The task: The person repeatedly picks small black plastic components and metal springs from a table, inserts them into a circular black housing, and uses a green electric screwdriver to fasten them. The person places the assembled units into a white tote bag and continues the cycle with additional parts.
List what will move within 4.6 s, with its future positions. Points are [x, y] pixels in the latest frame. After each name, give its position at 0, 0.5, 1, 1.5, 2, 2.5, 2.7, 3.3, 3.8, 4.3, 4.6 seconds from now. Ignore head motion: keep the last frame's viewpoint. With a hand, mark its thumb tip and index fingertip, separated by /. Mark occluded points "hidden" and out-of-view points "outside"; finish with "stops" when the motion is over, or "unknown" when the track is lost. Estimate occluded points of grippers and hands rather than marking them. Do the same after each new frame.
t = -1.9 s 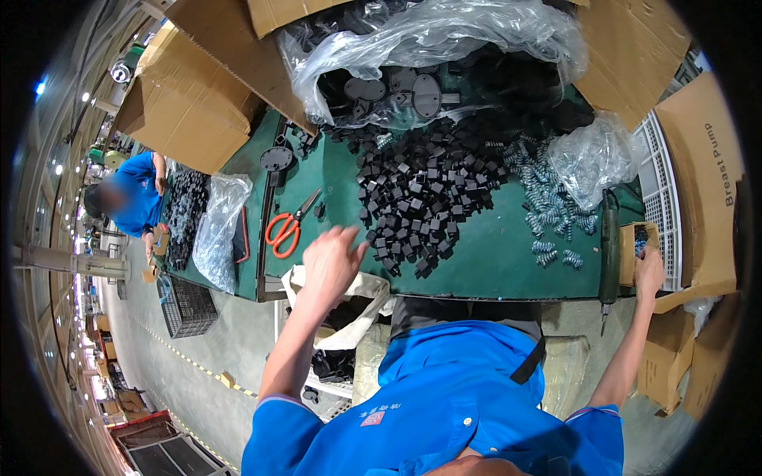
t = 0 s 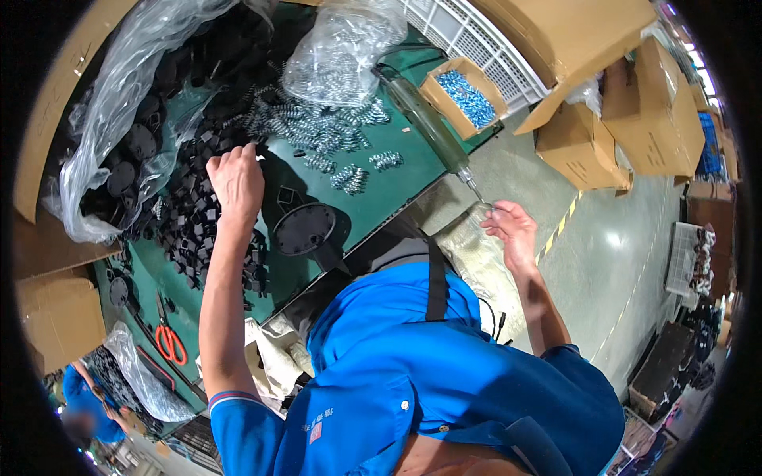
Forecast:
small metal coil spring: hidden [264, 180] [264, 158] [277, 167] [277, 157] [263, 188] [261, 200] [260, 208] hidden hidden hidden
small black plastic cap: hidden hidden hidden hidden hidden hidden hidden hidden [284, 157] [299, 177] [302, 181]
left hand: [251, 158]/[251, 143] [261, 178]/[258, 160] [261, 152]/[260, 140] [268, 149]/[273, 150] [267, 149]/[269, 153] [253, 183]/[254, 183] [253, 198]/[256, 198] [254, 204]/[256, 204] [290, 192]/[281, 188] [304, 198]/[290, 189] [304, 199]/[287, 188]
right hand: [493, 212]/[493, 202] [485, 209]/[485, 197] [486, 210]/[486, 198] [489, 207]/[486, 194] [307, 162]/[306, 163] [299, 192]/[298, 164] [299, 192]/[295, 180] [287, 162]/[286, 152] [290, 167]/[283, 154] [306, 188]/[295, 172] [306, 192]/[301, 176]

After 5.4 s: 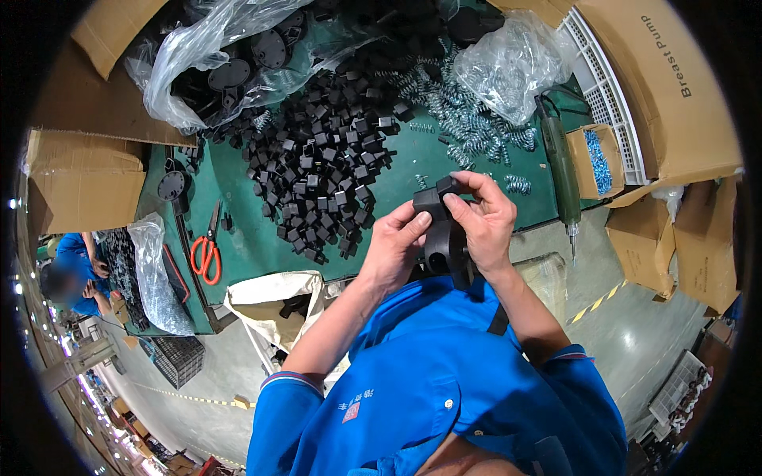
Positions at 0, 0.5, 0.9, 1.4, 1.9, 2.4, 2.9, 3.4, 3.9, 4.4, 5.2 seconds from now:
green electric screwdriver: [560, 167] [560, 167] [560, 167] [560, 167] [562, 165] [563, 156] [556, 162] [544, 188] [560, 146] [565, 164] [565, 164]
round black plastic housing: [444, 239] [439, 259] [438, 245] [427, 232] [428, 225] [427, 227] [427, 228] [430, 226] [410, 240] [278, 306] hidden
small black plastic cap: [445, 187] [441, 213] [446, 214] [455, 217] [455, 213] [459, 215] [459, 218] [460, 218] [446, 230] hidden hidden
small blue-tipped screw: [574, 258] [574, 258] [574, 258] [561, 263] [548, 267] [466, 225] [458, 221] hidden hidden hidden hidden
left hand: [430, 214]/[437, 198] [431, 230]/[444, 220] [444, 229]/[443, 202] [442, 233]/[443, 214] [445, 229]/[448, 206] [448, 230]/[451, 207] [450, 231]/[451, 208] [450, 226]/[448, 216] [436, 247]/[442, 209] [275, 304]/[272, 295] [350, 87]/[341, 81]
right hand: [448, 196]/[452, 177] [456, 228]/[461, 208] [464, 223]/[459, 208] [555, 186]/[582, 164] [547, 189]/[552, 163] [512, 184]/[522, 122] [498, 189]/[518, 134] [466, 221]/[468, 162] [552, 175]/[572, 149] [504, 131]/[509, 124] [593, 160]/[593, 158]

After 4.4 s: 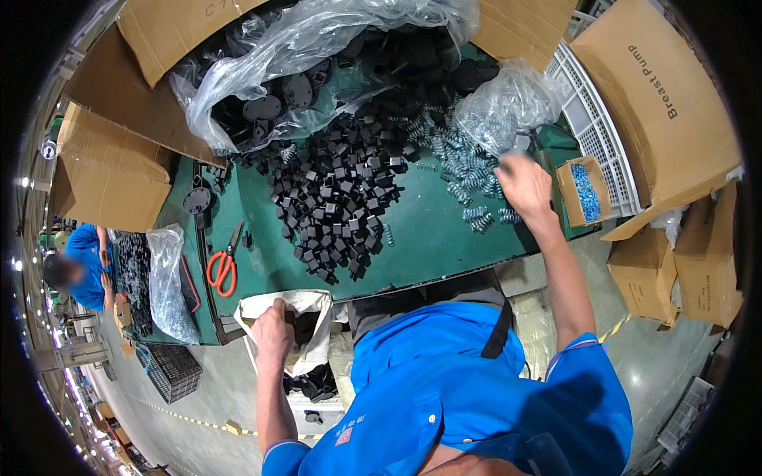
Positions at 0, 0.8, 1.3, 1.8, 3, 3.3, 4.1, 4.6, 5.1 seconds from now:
round black plastic housing: hidden hidden hidden [366, 94] [424, 254] [432, 263] stops
small metal coil spring: [388, 234] [388, 234] [388, 234] [388, 234] [388, 234] [400, 233] [430, 228] [436, 229] [436, 229]
left hand: [283, 321]/[281, 312] [369, 129]/[362, 123] [401, 46]/[380, 16] [356, 106]/[366, 76] [453, 260]/[448, 232] [389, 239]/[384, 232] [426, 235]/[430, 221] [377, 184]/[373, 170] [411, 231]/[411, 217]
right hand: [500, 170]/[505, 164] [582, 193]/[583, 192] [584, 209]/[585, 208] [587, 200]/[588, 198] [560, 289]/[557, 287] [558, 284]/[556, 283] [552, 287]/[551, 286] stops

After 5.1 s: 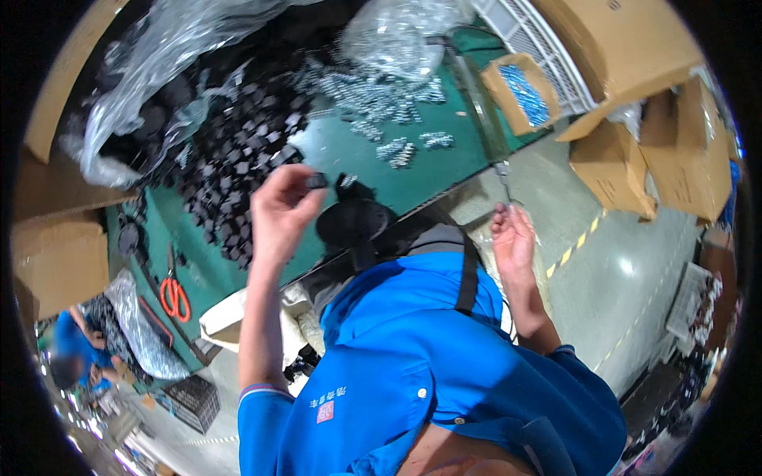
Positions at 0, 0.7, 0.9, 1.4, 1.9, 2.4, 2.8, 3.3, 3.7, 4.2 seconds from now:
green electric screwdriver: [481, 108] [481, 108] [481, 108] [481, 108] [481, 108] [481, 108] [481, 108] [481, 108] [476, 103] [459, 102]
round black plastic housing: [352, 223] [352, 223] [352, 223] [363, 217] [361, 225] [380, 240] [372, 230] [360, 224] [361, 216] [359, 217]
small black plastic cap: [316, 181] [357, 225] [376, 183] [363, 174] [359, 177] [364, 197] [373, 199] [383, 200] [390, 191] [389, 192]
small blue-tipped screw: [511, 205] [508, 199] [508, 199] [508, 199] [508, 199] [508, 199] [508, 199] [508, 199] [505, 200] [376, 196]
left hand: [322, 192]/[317, 177] [368, 244]/[364, 226] [342, 218]/[329, 186] [357, 205]/[338, 184] [335, 199]/[359, 186] [360, 215]/[370, 193] [370, 216]/[363, 187] [380, 219]/[372, 191] [382, 212]/[374, 193] [384, 209]/[378, 191]
right hand: [514, 209]/[510, 206] [382, 239]/[356, 220] [378, 198]/[376, 176] [364, 184]/[357, 164] [364, 187]/[361, 164] [381, 207]/[379, 185] [388, 200]/[377, 187] [406, 201]/[392, 187] [465, 109]/[486, 80] [418, 118]/[423, 64]

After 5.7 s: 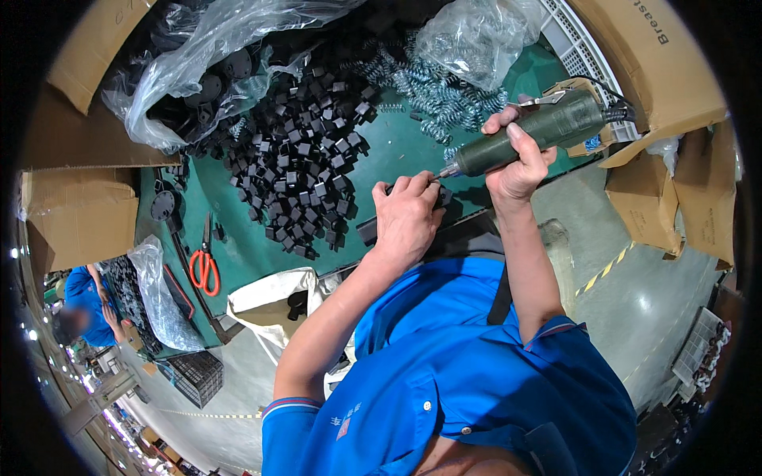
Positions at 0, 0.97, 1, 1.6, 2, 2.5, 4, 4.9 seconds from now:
green electric screwdriver: [532, 132] [542, 125] [544, 124] [557, 136] [545, 128] [552, 123] [553, 140] [551, 142]
small blue-tipped screw: [432, 180] [435, 178] [436, 178] [447, 199] [443, 196] [444, 181] stops
right hand: [514, 129]/[521, 97] [509, 125]/[522, 86] [511, 126]/[524, 86] [532, 141]/[544, 89] [517, 128]/[524, 90] [518, 124]/[531, 80] [538, 135]/[546, 103] [534, 133]/[544, 103]

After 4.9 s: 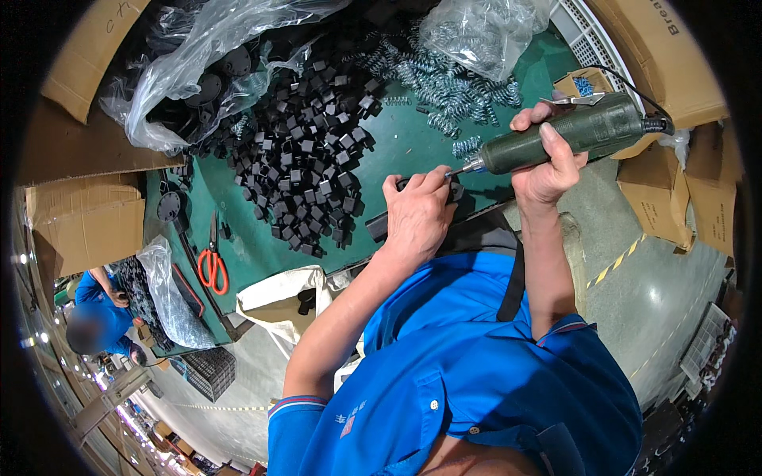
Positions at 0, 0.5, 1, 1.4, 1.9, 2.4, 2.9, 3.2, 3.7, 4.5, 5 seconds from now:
green electric screwdriver: [563, 136] [561, 129] [572, 128] [573, 138] [564, 138] [548, 142] [538, 139] [608, 93] [545, 112] stops
round black plastic housing: [423, 211] [422, 211] [423, 211] [428, 212] [429, 211] [430, 213] [428, 210] [425, 205] [277, 325] hidden hidden
round black plastic housing: hidden hidden hidden hidden hidden hidden hidden hidden hidden [199, 107] [394, 214]
small blue-tipped screw: [448, 175] [448, 174] [447, 174] [457, 194] [454, 193] hidden hidden hidden hidden hidden hidden
left hand: [448, 208]/[447, 186] [448, 209]/[447, 180] [449, 208]/[447, 177] [453, 206]/[448, 183] [453, 205]/[449, 184] [454, 201]/[448, 192] [451, 202]/[449, 191] [451, 204]/[451, 177] [285, 306]/[273, 297] [211, 114]/[192, 106] [382, 166]/[372, 170]
right hand: [546, 127]/[555, 94] [538, 116]/[538, 96] [553, 110]/[550, 93] [529, 136]/[555, 87] [514, 140]/[540, 88] [475, 162]/[487, 107] [484, 186]/[466, 118] [578, 95]/[573, 76] [588, 106]/[592, 95] [593, 117]/[596, 118] [605, 126]/[605, 124]

